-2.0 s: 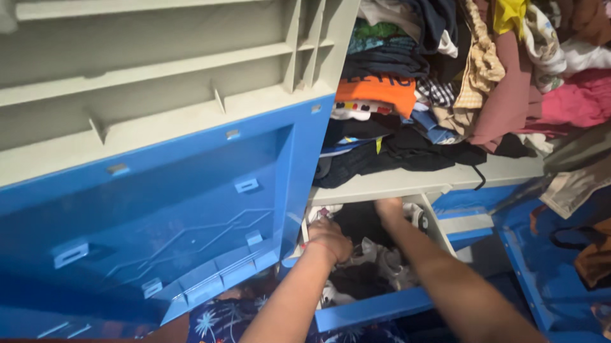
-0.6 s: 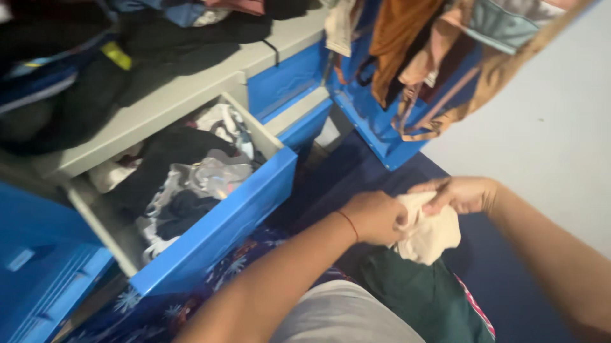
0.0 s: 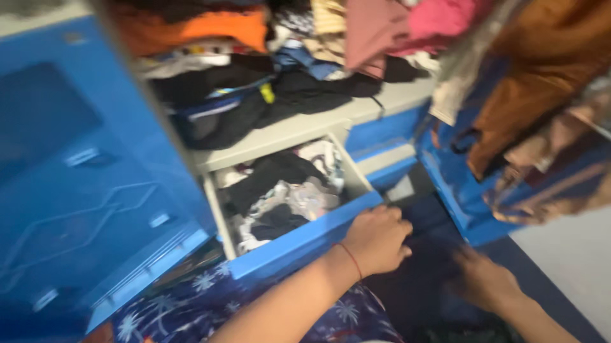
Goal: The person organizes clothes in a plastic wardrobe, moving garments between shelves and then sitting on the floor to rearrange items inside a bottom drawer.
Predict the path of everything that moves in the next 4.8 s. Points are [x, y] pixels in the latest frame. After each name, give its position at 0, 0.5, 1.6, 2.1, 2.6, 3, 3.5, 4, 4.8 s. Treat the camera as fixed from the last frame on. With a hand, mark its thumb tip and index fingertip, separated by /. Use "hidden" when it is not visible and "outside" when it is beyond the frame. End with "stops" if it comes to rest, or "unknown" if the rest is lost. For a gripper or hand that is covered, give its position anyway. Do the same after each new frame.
gray plastic drawer with blue front: [286, 205] [286, 205] [286, 205] [286, 157] [290, 171] [298, 188] [291, 190] [296, 199] [299, 191]
magenta cloth: hidden hidden hidden hidden [275, 115] [275, 115] [262, 135] [282, 124] [282, 124]
left hand: [407, 253]/[404, 236] [290, 157]/[275, 145] [281, 155]/[267, 137] [318, 194]/[307, 177] [327, 223]/[315, 205] [334, 241]/[323, 224] [331, 253]/[324, 245] [229, 175]/[213, 177] [231, 176]/[221, 177]
right hand: [451, 288]/[452, 248] [305, 144]/[304, 134] [304, 140]/[302, 130] [309, 140]/[309, 131] [319, 165]/[311, 152] [295, 143]/[293, 120] [285, 163]/[279, 143] [299, 135]/[308, 115] [339, 137]/[336, 114]

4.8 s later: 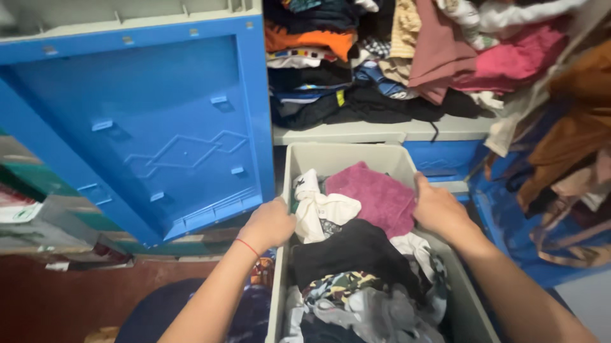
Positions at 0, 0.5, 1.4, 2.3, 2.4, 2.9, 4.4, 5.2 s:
gray plastic drawer with blue front: [363, 262] [358, 244] [351, 277] stops
magenta cloth: [374, 195] [374, 195] [370, 183] [340, 178] [336, 168] [356, 161] [355, 247] [355, 247]
black garment: [351, 252] [351, 252] [351, 252] [351, 252] [351, 252] [351, 252] [352, 238] [348, 145]
left hand: [290, 217]/[280, 215] [276, 198]/[264, 198] [356, 145]/[360, 132] [344, 132]/[346, 136] [336, 119]/[341, 121] [354, 133]/[349, 123] [361, 216]/[368, 201] [332, 116]/[340, 110]
right hand: [418, 203]/[419, 176] [410, 185]/[418, 164] [382, 152]/[384, 122] [341, 146]/[349, 129] [341, 141]/[348, 102] [362, 110]/[363, 97] [379, 202]/[377, 201] [389, 133]/[397, 102]

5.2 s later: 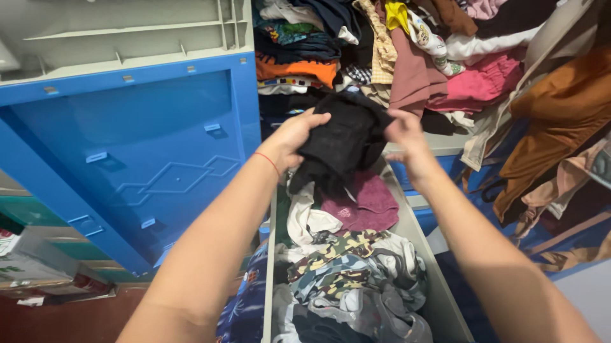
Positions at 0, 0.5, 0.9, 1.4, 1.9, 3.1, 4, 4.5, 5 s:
black garment: [342, 141] [349, 170] [335, 178] [313, 164] [325, 162] [368, 88] [348, 170] [352, 176] [328, 200]
camouflage garment: [334, 262] [334, 262] [334, 262] [334, 262] [334, 262] [334, 262] [334, 262] [334, 262] [333, 227]
left hand: [325, 118]/[332, 113] [345, 126]/[323, 104] [334, 103]/[333, 95] [335, 80]/[326, 70] [333, 107]/[347, 98] [338, 65]/[375, 87] [334, 139]/[322, 131] [338, 172]/[328, 159] [341, 143]/[343, 147]
right hand: [380, 134]/[387, 108] [368, 146]/[368, 134] [352, 129]/[346, 110] [352, 144]/[348, 118] [377, 90]/[375, 91] [387, 67]/[373, 49] [356, 156]/[364, 143] [352, 149]/[353, 138] [370, 167]/[355, 172]

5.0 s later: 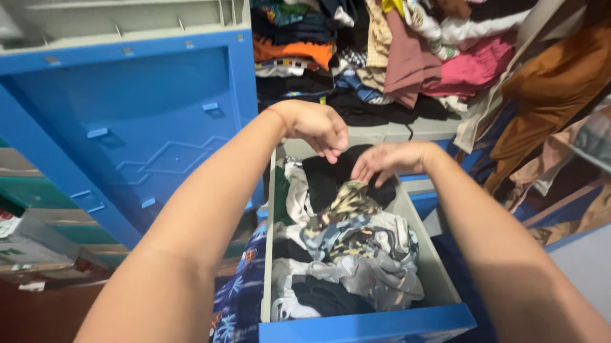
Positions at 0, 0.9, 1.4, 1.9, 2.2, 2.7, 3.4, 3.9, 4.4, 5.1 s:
camouflage garment: [342, 219] [360, 126] [356, 151] [366, 117] [360, 98] [359, 102] [347, 117] [333, 68] [336, 130] [320, 164]
left hand: [341, 146]/[343, 150] [316, 92]/[317, 92] [338, 72]/[327, 67] [334, 66]/[336, 73] [316, 50]/[307, 51] [328, 74]/[329, 63] [329, 54]/[332, 55] [302, 51]/[339, 74] [328, 118]/[311, 128] [306, 171]/[299, 150]
right hand: [369, 170]/[353, 176] [384, 107]/[379, 104] [351, 100]/[345, 98] [384, 79]/[368, 60] [396, 58]/[392, 33] [389, 72]/[387, 68] [361, 69]/[353, 74] [360, 48]/[334, 51] [349, 114]/[341, 115] [321, 155]/[326, 154]

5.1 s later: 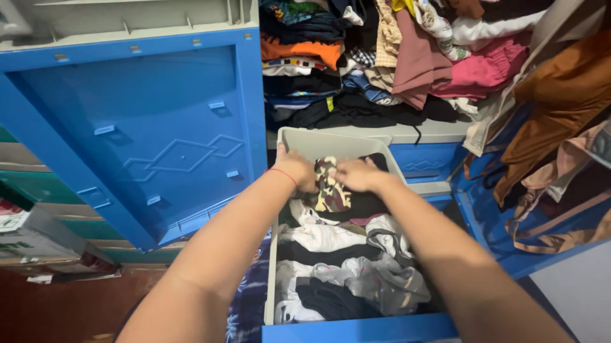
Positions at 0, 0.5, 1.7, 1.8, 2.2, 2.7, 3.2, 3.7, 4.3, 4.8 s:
gray plastic drawer with blue front: [353, 238] [358, 239] [371, 236] [370, 232] [360, 196] [360, 196] [360, 196] [360, 196] [343, 200] [335, 193]
left hand: [316, 190]/[307, 167] [285, 167]/[276, 148] [291, 175]/[284, 174] [301, 187]/[289, 174] [358, 231]/[345, 192] [353, 203]/[343, 171] [358, 202]/[349, 172] [318, 166]/[293, 139] [282, 159]/[274, 156] [282, 158]/[276, 156]
right hand: [330, 172]/[336, 169] [384, 176]/[392, 161] [388, 178]/[391, 173] [387, 177]/[393, 173] [367, 172]/[369, 159] [354, 188]/[353, 165] [350, 185]/[342, 167] [348, 177]/[344, 162] [379, 170]/[376, 164] [375, 173]/[377, 160]

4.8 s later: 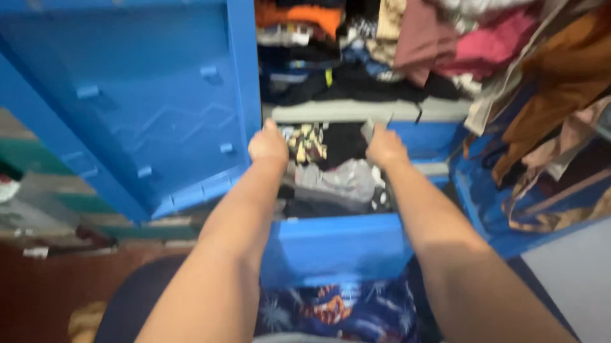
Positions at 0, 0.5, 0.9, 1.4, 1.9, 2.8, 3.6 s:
gray plastic drawer with blue front: [332, 192] [316, 197] [312, 175] [300, 163] [300, 165] [373, 118] [368, 90]
left hand: [274, 135]/[268, 132] [287, 145]/[280, 139] [356, 149]/[339, 136] [362, 222]/[345, 200] [363, 221]/[344, 206] [368, 187]/[351, 125] [350, 143]/[350, 133]
right hand: [373, 154]/[375, 141] [368, 153]/[376, 137] [346, 141]/[358, 121] [363, 139]/[361, 130] [365, 149]/[363, 137] [355, 149]/[355, 129] [351, 151]/[357, 134]

